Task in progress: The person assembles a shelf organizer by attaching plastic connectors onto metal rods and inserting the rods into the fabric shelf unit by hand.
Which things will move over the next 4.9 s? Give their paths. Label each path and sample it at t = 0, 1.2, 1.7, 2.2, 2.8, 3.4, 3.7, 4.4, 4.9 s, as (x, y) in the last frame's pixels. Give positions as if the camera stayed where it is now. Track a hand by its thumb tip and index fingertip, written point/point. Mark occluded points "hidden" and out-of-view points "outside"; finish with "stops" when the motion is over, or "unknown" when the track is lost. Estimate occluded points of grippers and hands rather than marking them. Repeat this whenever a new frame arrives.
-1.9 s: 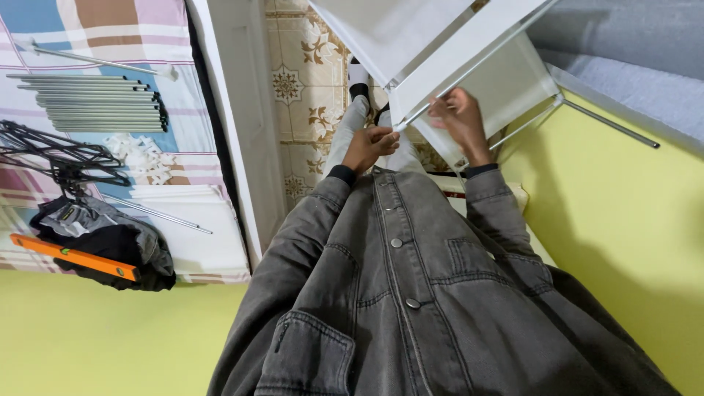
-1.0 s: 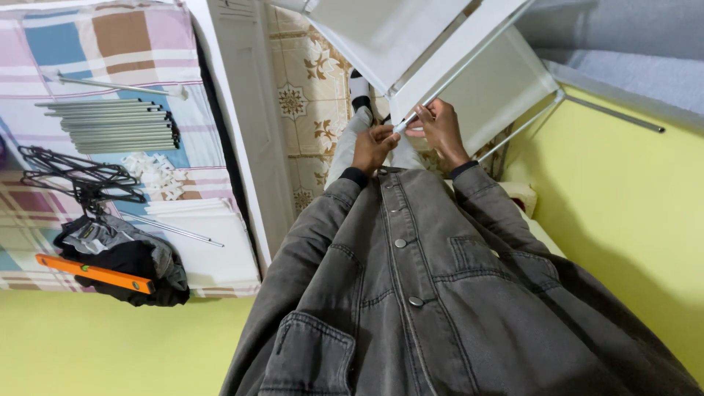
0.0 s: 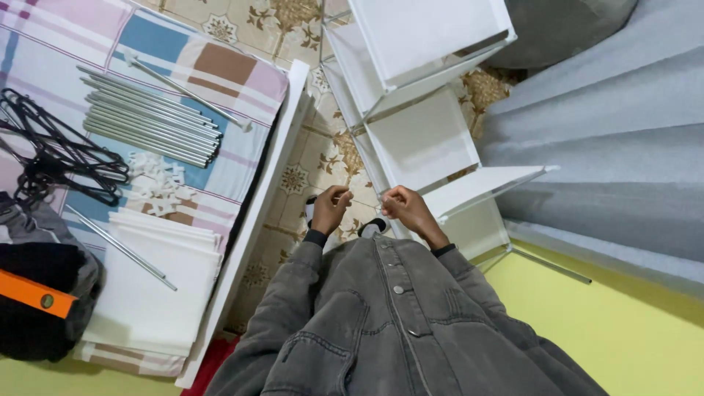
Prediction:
silver metal rod: hidden hidden hidden hidden (180, 149) (193, 160) (269, 163) (237, 161) (285, 168)
left hand: (349, 195)/(348, 192) (234, 228)/(235, 223) (208, 206)/(212, 202) (207, 167)/(205, 172) (206, 154)/(203, 158) (220, 172)/(215, 169) (232, 196)/(231, 186) (200, 169)/(183, 162) (214, 178)/(208, 174)
right hand: (385, 197)/(385, 201) (295, 203)/(294, 200) (271, 186)/(274, 184) (252, 166)/(255, 169) (256, 167)/(260, 171) (244, 172)/(249, 175) (224, 170)/(236, 145) (251, 147)/(247, 155) (305, 157)/(295, 162)

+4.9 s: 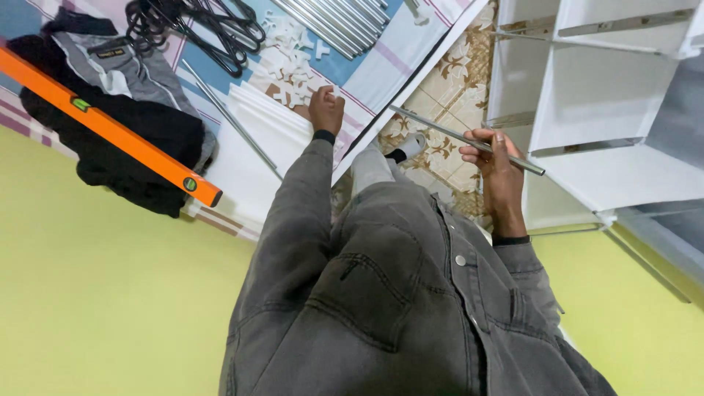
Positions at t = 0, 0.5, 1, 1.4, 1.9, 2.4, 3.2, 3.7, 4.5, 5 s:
silver metal rod: (462, 137) (517, 172) (543, 201) (554, 227) (565, 227) (565, 225) (559, 220) (547, 209) (559, 227) (550, 232)
white plastic connector: (329, 96) (406, 127) (448, 138) (486, 141) (500, 136) (494, 142) (486, 168) (468, 167) (479, 205) (504, 228)
left hand: (339, 96)/(333, 88) (416, 124)/(413, 125) (458, 138)/(452, 140) (500, 132)/(487, 145) (519, 141)/(503, 147) (512, 152)/(491, 154) (517, 184)/(495, 185) (502, 178)/(482, 181) (510, 220)/(501, 209) (539, 196)/(529, 234)
right hand: (500, 135)/(477, 133) (580, 168)/(550, 173) (601, 213)/(576, 214) (601, 251)/(580, 251) (609, 249)/(588, 249) (609, 240)/(591, 242) (615, 227)/(601, 238) (606, 216)/(588, 221) (628, 241)/(628, 244) (612, 243)/(607, 253)

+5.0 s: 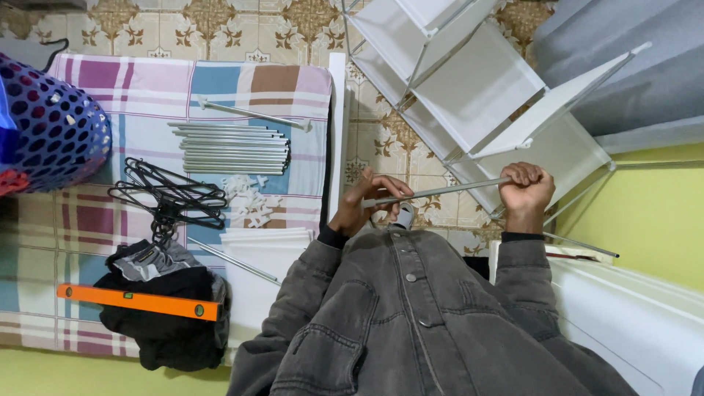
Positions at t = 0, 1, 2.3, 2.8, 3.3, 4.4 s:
silver metal rod: (449, 189) (455, 195) (357, 170) (351, 161) (361, 176) (309, 188)
white plastic connector: (368, 204) (392, 203) (377, 184) (373, 185) (395, 184) (357, 190)
left hand: (366, 169)/(395, 197) (406, 179)/(396, 204) (366, 167)/(375, 172) (365, 172)/(371, 174) (400, 182)/(391, 170) (268, 184)/(262, 186)
right hand: (536, 168)/(538, 177) (531, 177)/(534, 189) (387, 178)/(378, 166) (371, 204)/(369, 169) (391, 193)/(386, 182) (343, 193)/(341, 186)

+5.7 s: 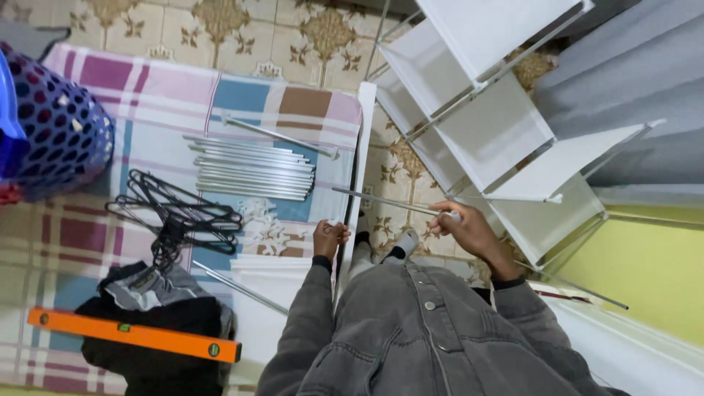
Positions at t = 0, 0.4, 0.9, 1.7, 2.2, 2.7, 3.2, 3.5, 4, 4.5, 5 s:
silver metal rod: (387, 201) (474, 184) (472, 196) (488, 206) (478, 203) (460, 207) (469, 214) (481, 230) (479, 234) (486, 232) (497, 237)
white plastic connector: (453, 217) (570, 212) (578, 217) (593, 209) (582, 206) (586, 206) (594, 210) (597, 220) (593, 222) (598, 218) (607, 219)
white plastic connector: (332, 224) (353, 185) (359, 180) (375, 197) (368, 198) (337, 203) (347, 211) (360, 234) (362, 236) (370, 236) (389, 244)
left hand: (339, 223)/(334, 218) (363, 181)/(366, 186) (370, 179)/(371, 177) (389, 198)/(387, 200) (382, 194)/(379, 200) (350, 199)/(346, 207) (362, 207)/(358, 214) (387, 220)/(378, 238) (385, 217)/(390, 239) (392, 217)/(398, 239) (414, 227)/(416, 243)
right hand: (440, 215)/(430, 208) (575, 200)/(554, 204) (584, 204)/(567, 210) (600, 193)/(585, 191) (589, 191)/(575, 191) (571, 195)/(560, 192) (580, 198)/(569, 197) (582, 201)/(573, 200) (578, 203)/(570, 202) (587, 200)/(577, 200) (595, 204)/(584, 206)

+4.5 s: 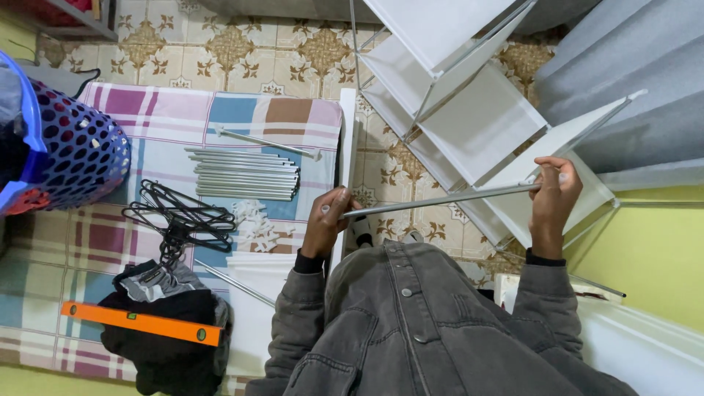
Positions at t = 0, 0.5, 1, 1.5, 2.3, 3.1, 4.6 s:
silver metal rod: (442, 200) (453, 204) (459, 211) (458, 201) (468, 215) (493, 236) (482, 211)
white plastic connector: (560, 178) (570, 179) hidden hidden hidden hidden (560, 204)
white plastic connector: (326, 209) (339, 214) (354, 225) (344, 200) (354, 217) (432, 251) (384, 212)
left hand: (344, 189)/(355, 211) (359, 195)/(368, 213) (376, 204)/(375, 222) (359, 181)/(370, 204) (374, 197)/(376, 214) (443, 239)/(455, 244) (400, 196)/(402, 217)
right hand: (547, 162)/(538, 163) (557, 166)/(547, 168) (550, 177)/(539, 179) (568, 175)/(556, 180) (578, 188)/(560, 188) (566, 199)/(559, 204) (579, 186)/(559, 202)

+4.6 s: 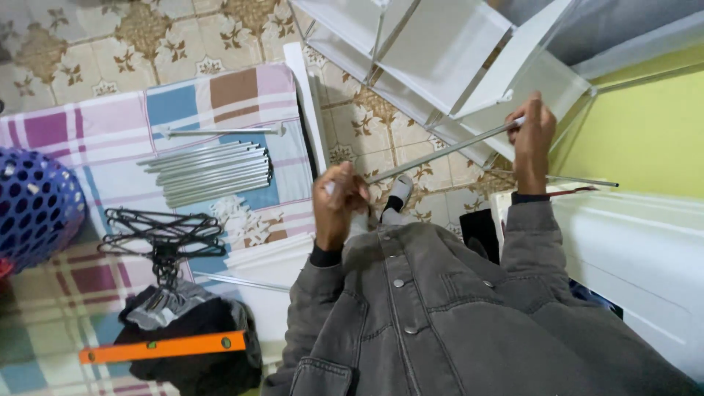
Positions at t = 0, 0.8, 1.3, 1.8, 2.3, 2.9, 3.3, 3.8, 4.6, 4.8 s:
silver metal rod: (438, 154) (372, 169) (378, 172) (407, 164) (424, 124) (558, 79) (535, 118) (534, 126) (521, 138) (519, 139)
white plastic connector: (520, 121) hidden hidden (509, 171) (521, 76) (470, 165) (458, 141) (476, 152) stops
white plastic connector: (331, 188) (258, 163) (272, 147) (297, 150) (423, 128) (539, 107) (602, 96) (578, 108) (553, 128) (552, 129)
left hand: (343, 167)/(353, 188) (260, 136)/(278, 167) (274, 118)/(286, 153) (308, 126)/(309, 151) (336, 149)/(342, 157) (355, 144)/(359, 146) (332, 65)/(343, 67) (352, 38)/(357, 44) (363, 55)/(361, 47) (358, 55)/(355, 49)
right hand: (537, 96)/(520, 119) (469, 146)/(455, 168) (476, 170)/(462, 191) (509, 146)/(491, 162) (396, 127)/(395, 135) (485, 128)/(482, 123) (489, 115)/(479, 117) (506, 125)/(491, 123) (495, 133)/(496, 137) (490, 133)/(477, 130)

